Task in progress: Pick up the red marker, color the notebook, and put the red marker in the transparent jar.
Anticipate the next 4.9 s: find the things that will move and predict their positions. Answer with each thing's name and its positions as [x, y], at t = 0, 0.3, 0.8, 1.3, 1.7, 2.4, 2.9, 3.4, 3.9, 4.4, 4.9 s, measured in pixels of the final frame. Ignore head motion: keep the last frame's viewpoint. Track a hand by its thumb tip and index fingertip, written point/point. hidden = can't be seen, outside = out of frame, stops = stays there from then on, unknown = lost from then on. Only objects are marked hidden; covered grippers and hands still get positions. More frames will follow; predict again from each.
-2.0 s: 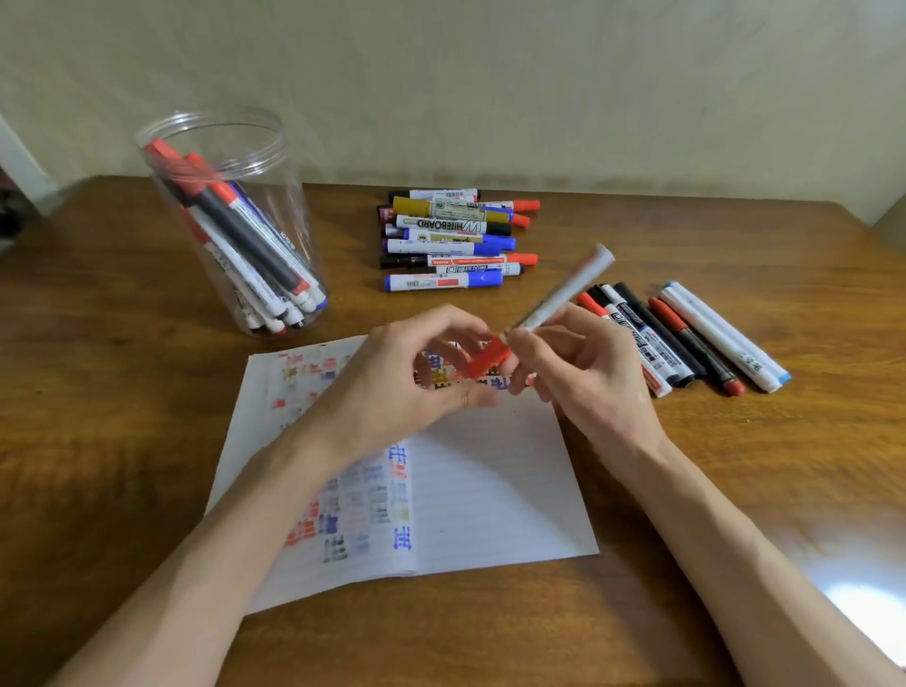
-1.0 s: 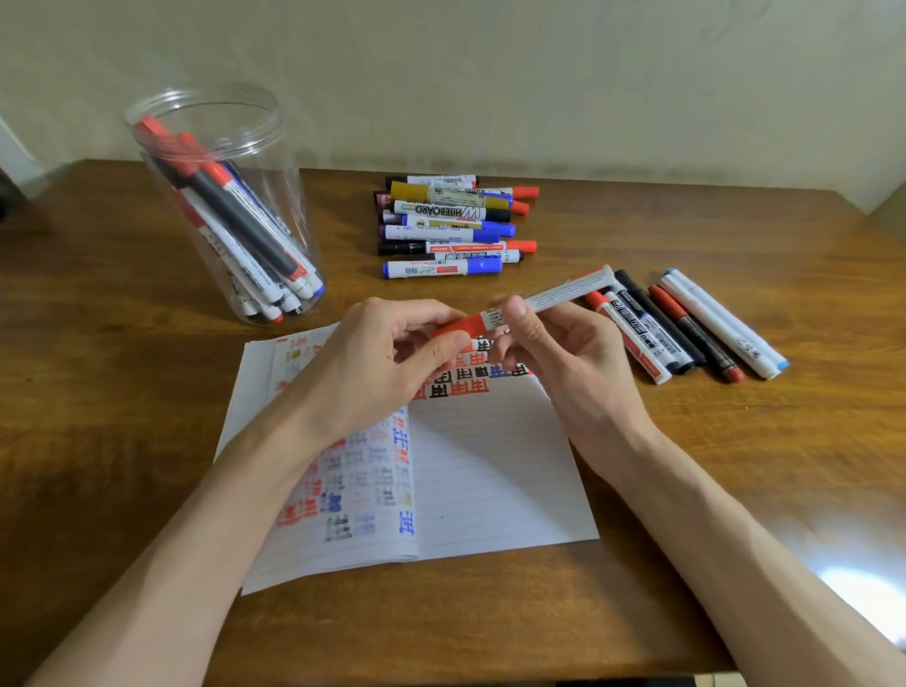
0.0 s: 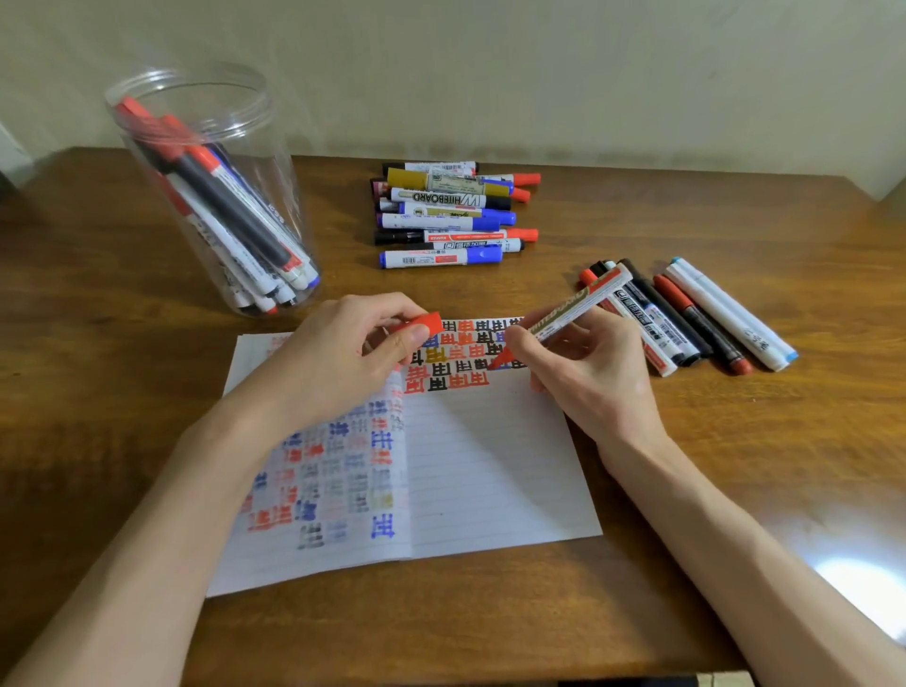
red-capped whiteboard marker: [559, 319] [565, 321] [563, 322] [562, 322] [563, 321] [571, 319] [561, 321] [564, 320] [572, 316] [568, 319] [573, 306]
left hand: [430, 327]/[441, 324] [435, 317]/[443, 305] [436, 319]/[444, 306] [437, 321]/[443, 308] [437, 321]/[443, 308] [437, 324]/[443, 309] [437, 325]/[441, 308] [441, 326]/[444, 309] [439, 327]/[443, 308] [437, 324]/[443, 303] [460, 349]/[461, 311]
right hand: [511, 330]/[521, 330] [516, 330]/[520, 337] [517, 335]/[521, 342] [516, 335]/[521, 343] [520, 332]/[525, 340] [527, 330]/[533, 339] [515, 332]/[521, 340] [521, 331]/[527, 339] [531, 330]/[535, 342] [525, 334]/[533, 344] [526, 304]/[527, 311]

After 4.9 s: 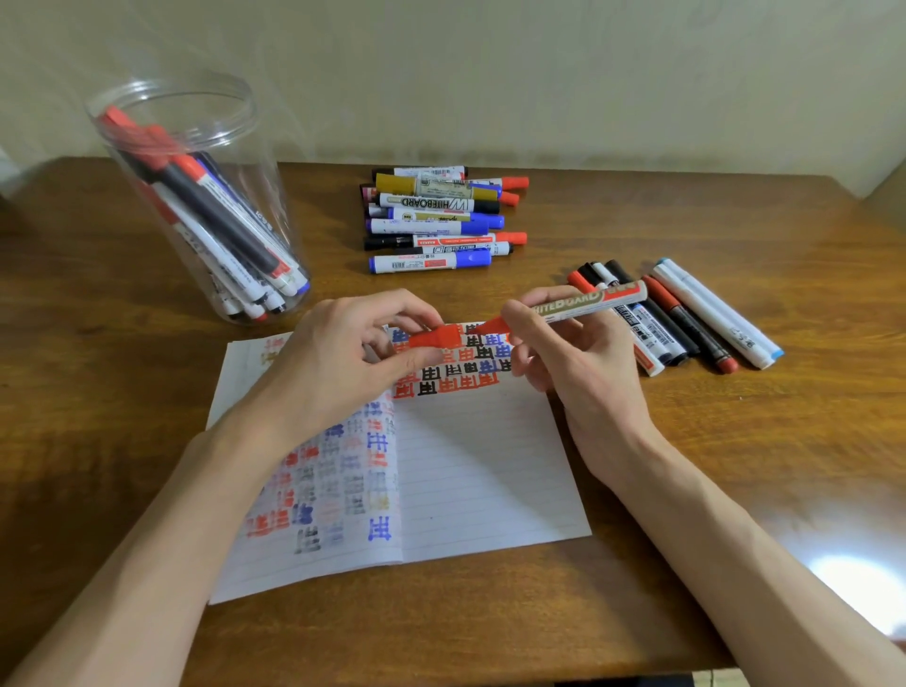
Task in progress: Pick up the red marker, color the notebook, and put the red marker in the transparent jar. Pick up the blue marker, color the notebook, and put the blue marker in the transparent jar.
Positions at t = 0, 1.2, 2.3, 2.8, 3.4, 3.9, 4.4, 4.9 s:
red-capped whiteboard marker: [561, 309] [492, 322] outside [186, 130] [238, 182] [274, 219] stops
blue-capped whiteboard marker: hidden hidden hidden hidden hidden [429, 264] [474, 256] [543, 274]
left hand: [447, 354]/[448, 316] [426, 324]/[436, 303] outside [130, 60]/[126, 19] [187, 85]/[193, 65] [403, 282]/[392, 232] [454, 272]/[442, 256] [487, 308]/[484, 286]
right hand: [512, 308]/[514, 315] [513, 329]/[512, 322] [400, 306]/[406, 257] [365, 296]/[355, 275] [453, 278]/[440, 264] [536, 304]/[521, 303] [500, 320]/[513, 253] [521, 285]/[520, 291]

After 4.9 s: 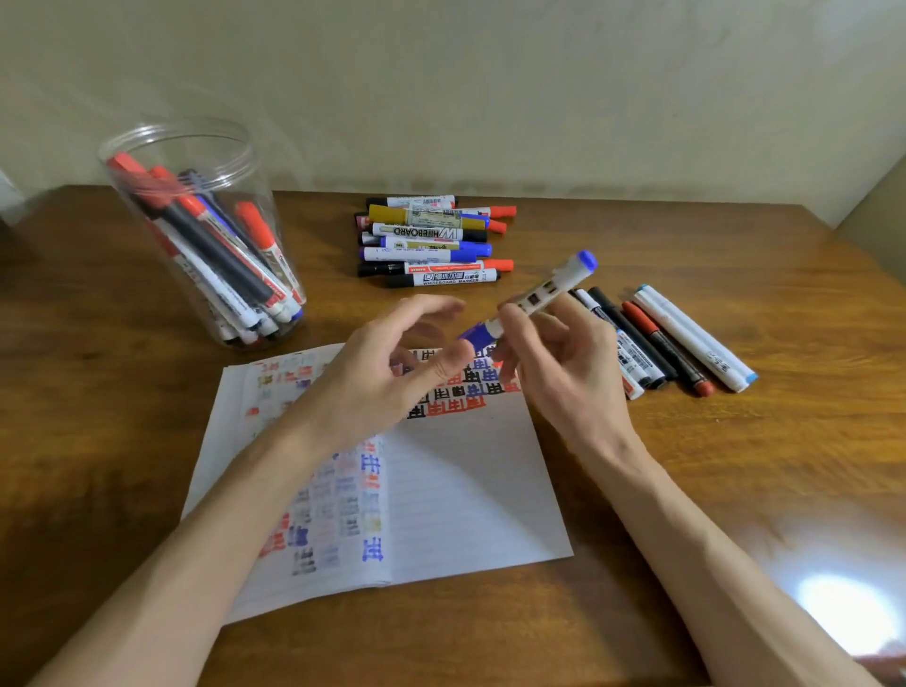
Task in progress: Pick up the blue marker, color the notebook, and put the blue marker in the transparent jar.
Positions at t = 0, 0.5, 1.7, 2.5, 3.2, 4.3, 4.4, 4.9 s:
blue-capped whiteboard marker: [527, 303] [511, 317] [517, 320] [517, 320] [511, 331] [625, 292] [564, 309] [551, 341]
left hand: [473, 337]/[471, 314] [468, 354]/[468, 337] [462, 349]/[463, 378] [466, 347]/[462, 385] [477, 368]/[464, 346] [415, 326]/[429, 371] [440, 331]/[450, 372] [422, 341]/[424, 366]
right hand: [506, 314]/[505, 319] [501, 320]/[496, 330] [505, 330]/[497, 319] [514, 301]/[493, 337] [494, 314]/[490, 357] [593, 272]/[584, 313] [530, 305]/[530, 340] [509, 347]/[513, 358]

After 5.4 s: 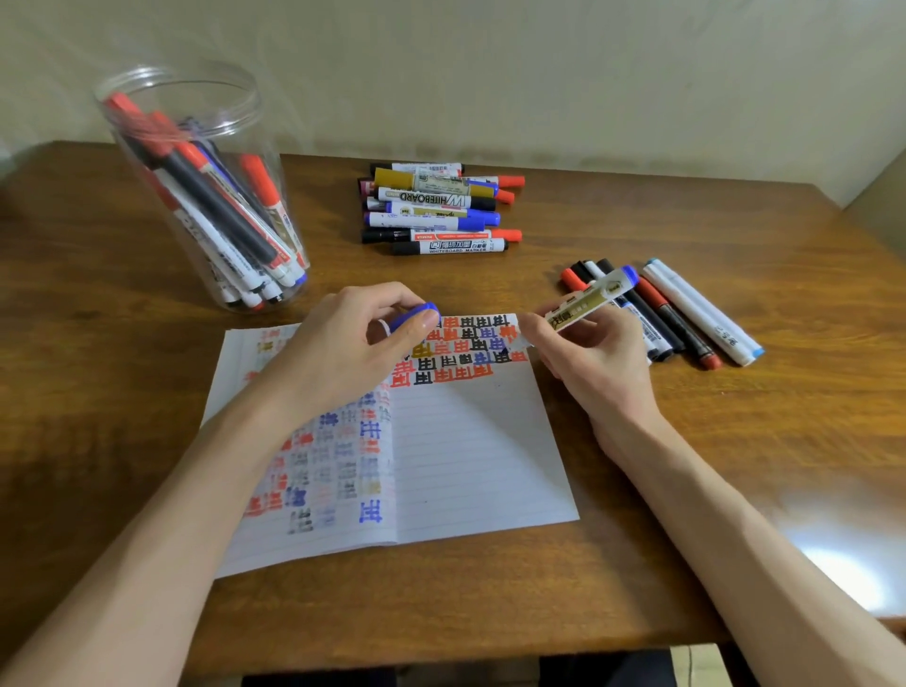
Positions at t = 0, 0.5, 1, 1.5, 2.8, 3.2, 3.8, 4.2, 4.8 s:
left hand: [436, 311]/[438, 316] [437, 314]/[436, 319] [438, 316]/[437, 319] [437, 314]/[436, 321] [440, 316]/[438, 323] [440, 316]/[439, 321] [438, 316]/[437, 322] [444, 319]/[438, 313] [460, 346]/[466, 319]
right hand: [527, 319]/[532, 327] [521, 322]/[525, 335] [527, 325]/[528, 336] [526, 327]/[531, 338] [518, 323]/[523, 332] [528, 324]/[530, 333] [531, 322]/[534, 340] [539, 320]/[545, 342] [521, 307]/[522, 305]

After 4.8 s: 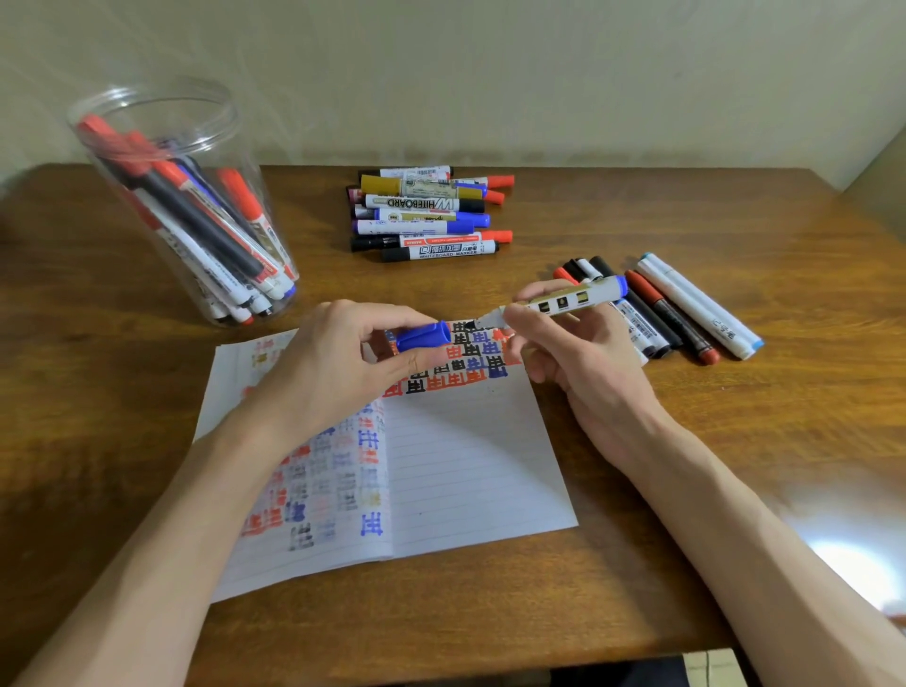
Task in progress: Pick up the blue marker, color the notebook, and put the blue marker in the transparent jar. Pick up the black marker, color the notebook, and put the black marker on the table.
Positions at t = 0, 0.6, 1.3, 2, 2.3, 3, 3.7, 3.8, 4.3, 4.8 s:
blue-capped whiteboard marker: [546, 306] [492, 334] [482, 344] [479, 350] [470, 338] [251, 145] [82, 42] [145, 111] [234, 238] [234, 238]
left hand: [447, 354]/[454, 326] [446, 355]/[460, 326] [441, 349]/[446, 332] [442, 354]/[447, 344] [439, 342]/[446, 323] [220, 99]/[210, 60] [47, 4]/outside [107, 62]/outside [223, 146]/[171, 140] [417, 256]/[411, 218]
right hand: [510, 311]/[511, 309] [496, 332]/[477, 324] [496, 346]/[485, 333] [492, 353]/[482, 345] [487, 344]/[475, 334] [442, 287]/[432, 272] [421, 254]/[402, 244] [422, 255]/[406, 242] [433, 258]/[417, 242] [486, 253]/[475, 241]

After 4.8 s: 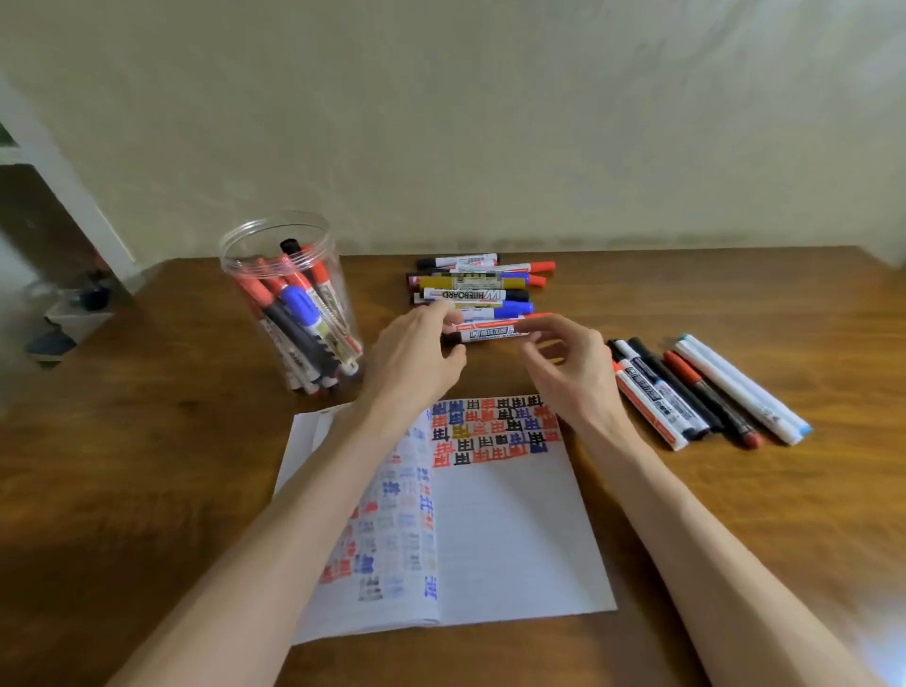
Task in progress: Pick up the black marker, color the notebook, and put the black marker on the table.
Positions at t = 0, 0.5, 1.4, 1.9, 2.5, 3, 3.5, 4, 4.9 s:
black-capped whiteboard marker: [487, 333] [483, 332] [511, 345] [518, 362] [648, 340] [622, 396] stops
left hand: [465, 339]/[461, 307] [452, 354]/[436, 317] [457, 360]/[459, 345] [489, 397]/[486, 377] [434, 371]/[429, 407] [448, 388]/[434, 402] [477, 414]/[472, 406] stops
right hand: [526, 337]/[516, 326] [538, 332]/[529, 322] [500, 330]/[506, 370] [488, 351]/[491, 386] [607, 323]/[600, 357] [568, 406]/[568, 413] [570, 409]/[575, 416] [571, 408]/[579, 420] [573, 416]/[581, 426]

